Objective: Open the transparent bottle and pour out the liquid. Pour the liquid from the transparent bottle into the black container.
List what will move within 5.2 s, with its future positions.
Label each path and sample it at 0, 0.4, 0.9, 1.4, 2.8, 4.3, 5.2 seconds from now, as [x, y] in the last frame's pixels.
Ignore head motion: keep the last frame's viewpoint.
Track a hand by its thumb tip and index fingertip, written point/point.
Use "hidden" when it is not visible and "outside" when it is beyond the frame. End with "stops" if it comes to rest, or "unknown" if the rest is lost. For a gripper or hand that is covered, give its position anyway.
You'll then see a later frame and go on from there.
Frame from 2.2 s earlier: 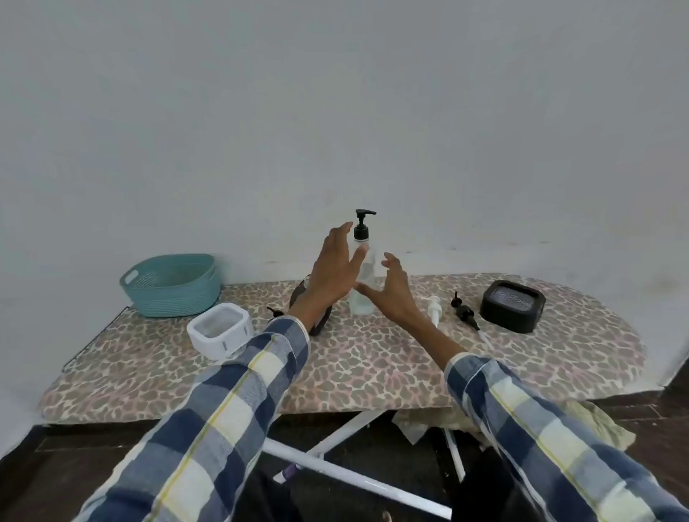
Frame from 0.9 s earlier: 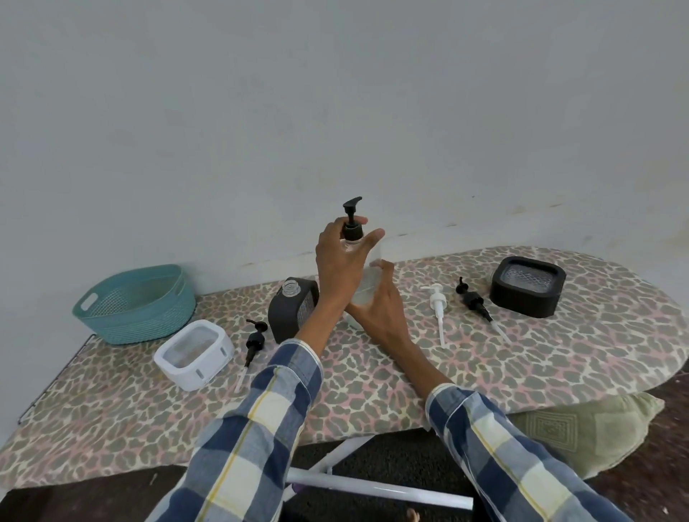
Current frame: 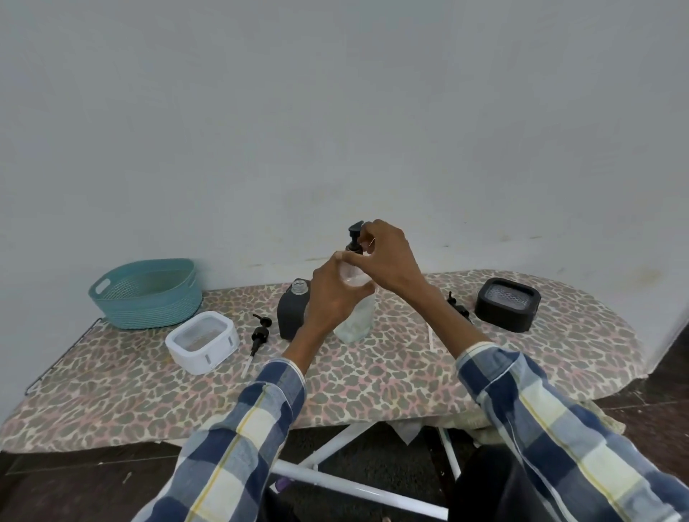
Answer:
black pump with long tube: [355, 242] [353, 249] [357, 250] [364, 232] [497, 184] [380, 369] [380, 369]
left hand: [375, 279]/[354, 259] [378, 280]/[357, 251] [380, 284]/[360, 257] [383, 285]/[362, 264] [391, 290]/[370, 263] [364, 275]/[345, 251] [309, 326]/[286, 313]
right hand: [340, 253]/[359, 250] [344, 261]/[350, 250] [343, 260]/[359, 251] [365, 240]/[361, 222] [493, 161]/[489, 174] [355, 305]/[364, 278] [341, 331]/[361, 284]

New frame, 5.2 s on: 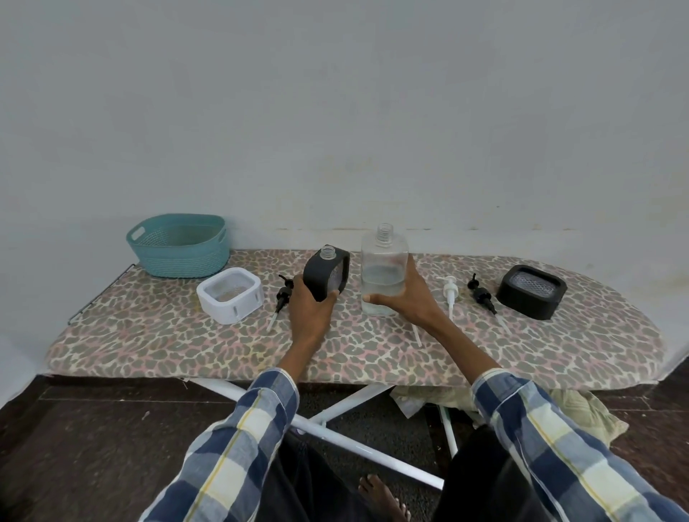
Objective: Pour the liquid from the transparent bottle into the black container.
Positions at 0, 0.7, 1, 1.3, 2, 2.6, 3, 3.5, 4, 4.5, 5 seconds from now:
transparent plastic bottle: [383, 271] [398, 262] [398, 262] [398, 263] [398, 264] [398, 263] [398, 261] [399, 261] [400, 258] stops
black square dispenser container: [326, 272] [336, 277] stops
left hand: [334, 291]/[312, 276] [327, 280]/[313, 265] [324, 279]/[310, 261] stops
right hand: [365, 298]/[389, 256] [391, 292]/[408, 249] [398, 293]/[412, 251] [404, 295]/[413, 256] [411, 293]/[413, 254] [414, 291]/[412, 249] [411, 290]/[410, 249] [416, 288]/[410, 245] [422, 283]/[411, 240] [425, 277]/[411, 235] [431, 273]/[410, 233]

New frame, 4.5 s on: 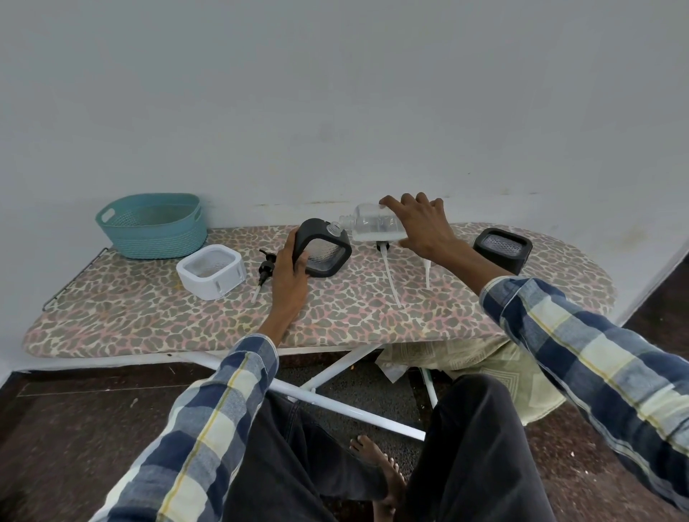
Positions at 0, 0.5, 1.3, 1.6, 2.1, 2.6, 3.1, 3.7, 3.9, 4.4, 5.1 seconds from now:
right hand: [402, 242]/[387, 202] [407, 238]/[386, 200] [410, 235]/[386, 199] [410, 235]/[386, 199] [410, 233]/[386, 198] [411, 233]/[386, 198] [413, 231]/[386, 198] stops

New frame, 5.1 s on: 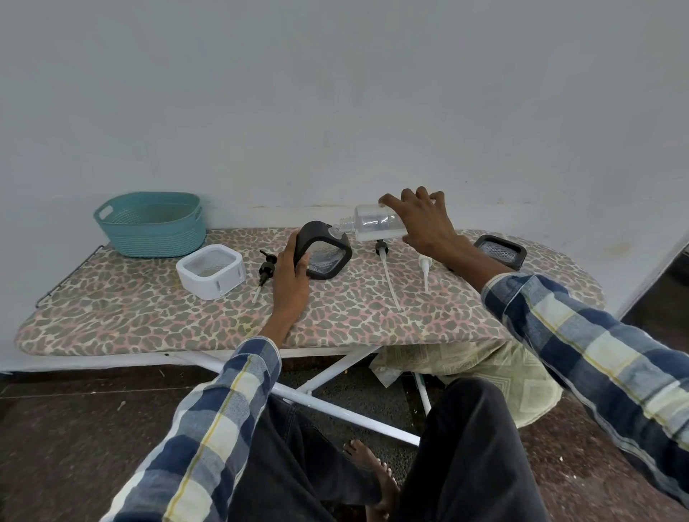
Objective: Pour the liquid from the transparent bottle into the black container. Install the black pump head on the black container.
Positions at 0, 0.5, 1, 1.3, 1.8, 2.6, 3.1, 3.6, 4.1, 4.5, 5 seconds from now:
black square dispenser container: [323, 250] [319, 249] [308, 252] [309, 251] [311, 252] [322, 254] stops
black pump head with short tube: hidden [454, 256] [454, 256] [454, 256] [454, 256] [457, 253] [460, 261] [407, 227] [343, 197] [325, 174] [320, 210]
left hand: [303, 256]/[293, 235] [301, 255]/[288, 237] [291, 266]/[284, 249] [292, 264]/[284, 246] [300, 262]/[288, 250] [320, 262]/[303, 258] [323, 263]/[306, 257] [321, 264]/[305, 258] [315, 263]/[304, 255] [308, 262]/[298, 244] [329, 248]/[304, 223]
right hand: [417, 233]/[387, 202] [388, 252]/[384, 214] [358, 251]/[382, 217] [348, 244]/[381, 218] [341, 241]/[373, 222] [454, 259]/[449, 248] [453, 269]/[451, 262] [393, 227]/[406, 220] [342, 209]/[356, 194] [330, 191]/[352, 169] [321, 233]/[331, 201]

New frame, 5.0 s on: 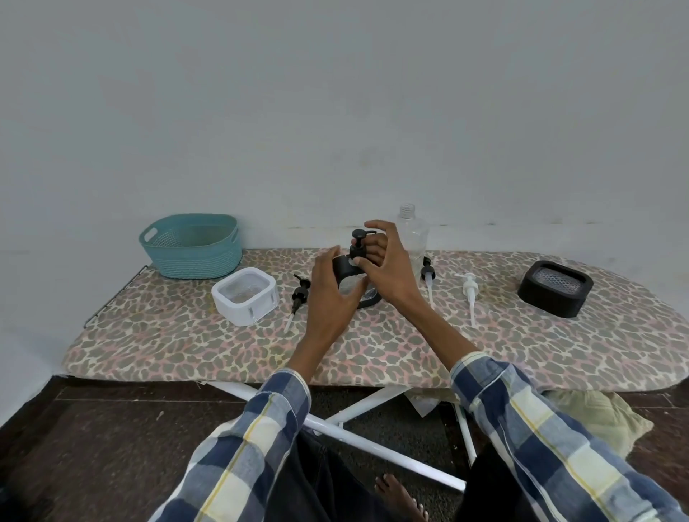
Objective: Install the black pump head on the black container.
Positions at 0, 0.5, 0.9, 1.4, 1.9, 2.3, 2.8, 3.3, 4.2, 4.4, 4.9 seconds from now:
black square dispenser container: [355, 280] [357, 280] [357, 280] [352, 280] [353, 280] [354, 282] [349, 292] [349, 293] [348, 293] [348, 292] [345, 288]
black pump head with short tube: [358, 246] [357, 249] [359, 249] [358, 250] [359, 251] [358, 252] [350, 259] stops
left hand: [365, 275]/[339, 249] [356, 276]/[349, 254] [355, 278]/[349, 255] [351, 279]/[350, 255] [354, 278]/[349, 257] [352, 279]/[349, 258] [353, 285]/[341, 270] [352, 287]/[339, 273] [353, 285]/[337, 273] [350, 288]/[338, 274] [348, 291]/[335, 276]
right hand: [357, 260]/[368, 226] [358, 258]/[365, 225] [349, 261]/[374, 233] [360, 261]/[359, 247] [358, 261]/[361, 254] [358, 263]/[353, 243] [346, 270]/[351, 254] [346, 271]/[352, 255] [343, 274]/[354, 261] [344, 270]/[354, 260] [342, 272]/[350, 274]

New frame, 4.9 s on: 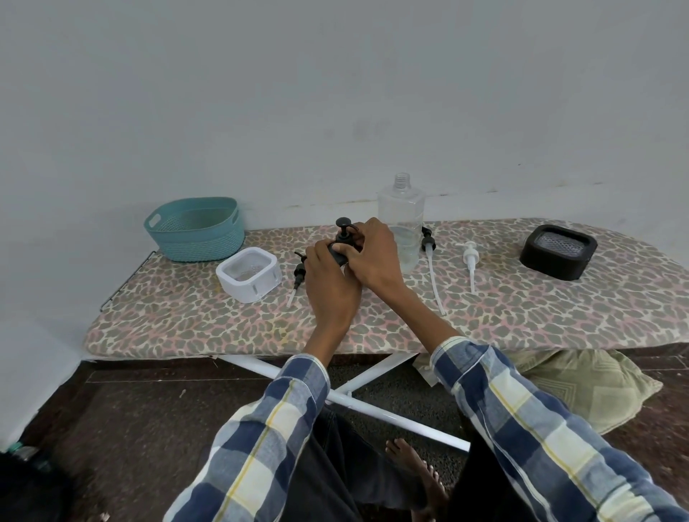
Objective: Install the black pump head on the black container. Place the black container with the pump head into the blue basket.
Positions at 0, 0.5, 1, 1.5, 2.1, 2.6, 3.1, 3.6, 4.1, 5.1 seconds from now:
black square dispenser container: [343, 262] [343, 262] [342, 262] [343, 261] [298, 232] [177, 189] [160, 194] [164, 209] [165, 211] [166, 228]
black pump head with short tube: [343, 232] [344, 234] [341, 232] [339, 235] [293, 201] [158, 153] [143, 168] [151, 192] [151, 198] [156, 208]
left hand: [347, 264]/[333, 250] [347, 264]/[332, 254] [351, 261]/[329, 254] [352, 258]/[329, 249] [320, 225]/[305, 227] [209, 166]/[193, 165] [176, 186]/[161, 179] [177, 210]/[158, 205] [184, 210]/[152, 210] [353, 254]/[348, 240]
right hand: [339, 245]/[347, 248] [336, 246]/[346, 249] [337, 236]/[345, 233] [352, 229]/[347, 232] [311, 221]/[315, 198] [200, 171]/[199, 155] [198, 184]/[179, 167] [225, 216]/[211, 205] [228, 208]/[212, 204] [386, 254]/[358, 234]

